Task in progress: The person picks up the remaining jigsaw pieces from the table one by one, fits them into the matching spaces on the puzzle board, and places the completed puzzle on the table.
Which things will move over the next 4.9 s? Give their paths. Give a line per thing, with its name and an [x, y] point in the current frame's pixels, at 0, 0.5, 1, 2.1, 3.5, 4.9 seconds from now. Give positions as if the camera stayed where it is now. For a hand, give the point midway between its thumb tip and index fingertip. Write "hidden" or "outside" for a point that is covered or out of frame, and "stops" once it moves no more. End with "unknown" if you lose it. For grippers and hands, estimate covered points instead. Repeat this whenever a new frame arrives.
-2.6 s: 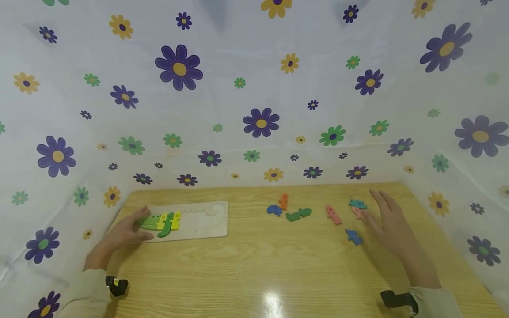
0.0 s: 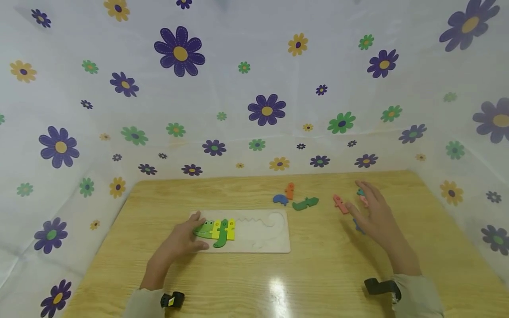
wooden crocodile puzzle board: [239, 231] [247, 229] [251, 233] [256, 234] stops
left hand: [209, 229] [215, 229] [221, 233] [226, 233] [229, 234] [230, 235]
right hand: [349, 191] [339, 193] [328, 192] [302, 179] [290, 188] [292, 194]

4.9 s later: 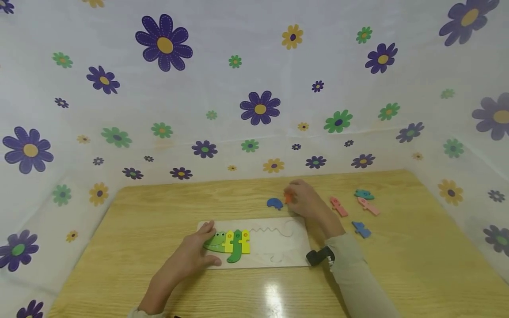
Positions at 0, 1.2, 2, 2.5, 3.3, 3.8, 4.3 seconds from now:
orange puzzle piece: [288, 197] [315, 197] [322, 193] [318, 194] [325, 194] [317, 197] [312, 200]
right hand: [288, 197] [313, 199] [320, 195] [316, 196] [324, 199] [315, 203] [311, 206]

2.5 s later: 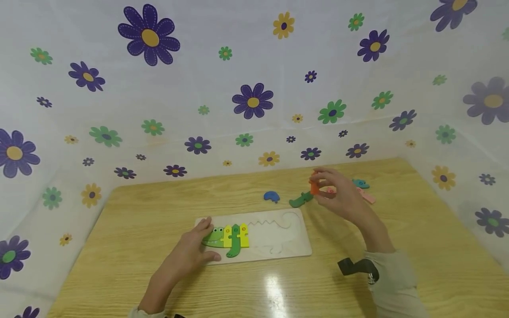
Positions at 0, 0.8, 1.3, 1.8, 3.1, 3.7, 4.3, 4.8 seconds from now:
orange puzzle piece: [314, 186] [320, 186] [312, 190] [308, 192] [291, 201] [283, 204] [273, 207] [268, 212]
right hand: [312, 189] [319, 191] [311, 196] [307, 199] [291, 207] [283, 209] [273, 212] [270, 217]

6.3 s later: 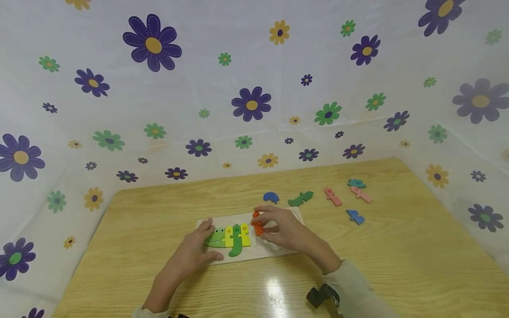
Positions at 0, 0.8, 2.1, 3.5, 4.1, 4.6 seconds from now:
orange puzzle piece: [258, 224] [255, 230] [252, 234] stops
right hand: [259, 229] [255, 233] [252, 237] [256, 226] [269, 210] [275, 204]

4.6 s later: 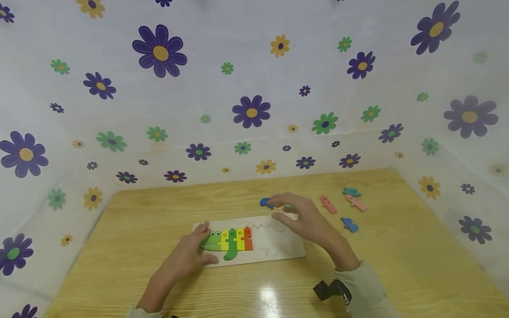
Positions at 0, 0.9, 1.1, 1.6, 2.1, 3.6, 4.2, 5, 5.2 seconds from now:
right hand: [271, 209] [297, 194] [305, 191] [320, 186] [331, 183] [349, 182] [354, 186] [354, 190] [353, 192]

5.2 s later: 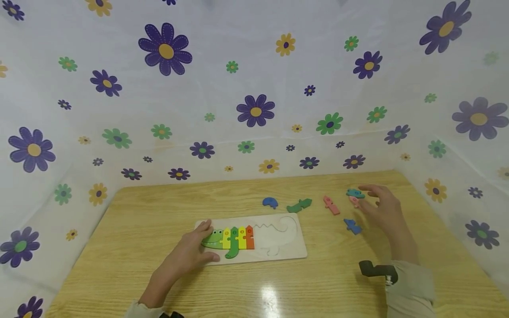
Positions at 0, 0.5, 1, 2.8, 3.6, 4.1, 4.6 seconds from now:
right hand: [357, 193] [356, 196] [354, 199] [349, 207] [349, 198] stops

